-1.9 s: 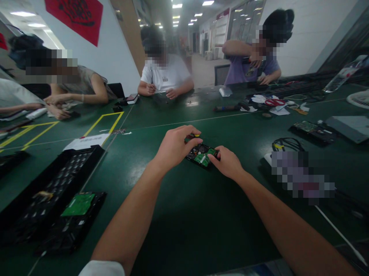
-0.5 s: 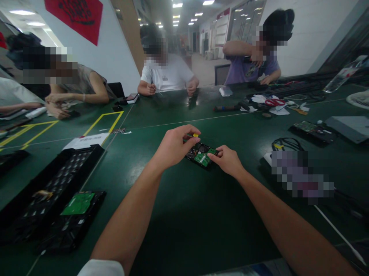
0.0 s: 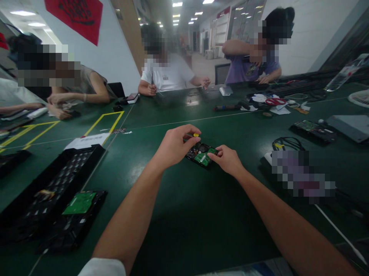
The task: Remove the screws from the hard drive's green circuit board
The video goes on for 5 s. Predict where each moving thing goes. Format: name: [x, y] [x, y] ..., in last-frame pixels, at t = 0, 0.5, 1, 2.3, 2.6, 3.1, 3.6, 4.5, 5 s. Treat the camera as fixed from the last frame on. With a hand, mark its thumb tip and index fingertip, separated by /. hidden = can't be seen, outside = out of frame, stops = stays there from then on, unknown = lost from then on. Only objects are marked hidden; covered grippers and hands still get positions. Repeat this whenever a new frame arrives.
left hand: [198, 139]/[201, 135] [198, 135]/[202, 131] [202, 132]/[200, 133] [200, 133]/[199, 133] [200, 133]/[202, 135] [199, 132]/[202, 131] [194, 128]/[197, 129] [194, 128]/[196, 132] [192, 129]/[194, 129]
right hand: [209, 154]/[215, 152] [209, 153]/[214, 150] [209, 155]/[215, 152] [210, 154]/[214, 149] [208, 156]/[207, 156] [207, 167]/[206, 155] [202, 166]/[204, 157] stops

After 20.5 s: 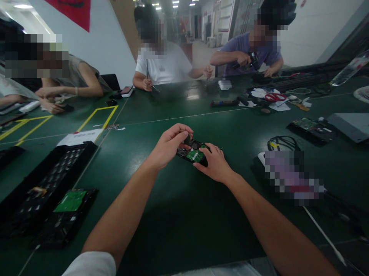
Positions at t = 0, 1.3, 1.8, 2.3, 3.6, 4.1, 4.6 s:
left hand: [189, 132]/[192, 132] [190, 133]/[193, 133] [189, 133]/[191, 133] [186, 131]/[189, 130] [196, 139]/[192, 135] [189, 138]/[195, 134] [194, 139]/[194, 135]

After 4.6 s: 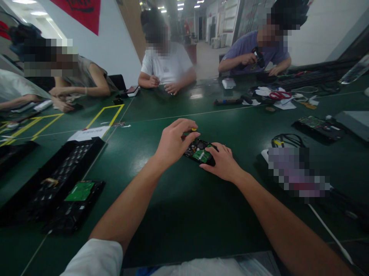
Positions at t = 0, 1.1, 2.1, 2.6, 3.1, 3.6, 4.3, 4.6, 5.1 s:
left hand: [197, 133]/[198, 129] [193, 133]/[194, 126] [194, 133]/[193, 127] [189, 131]/[191, 126] [190, 131]/[193, 126] [194, 133]/[191, 128] [195, 132]/[189, 127] [193, 131]/[188, 127] [189, 130]/[193, 125]

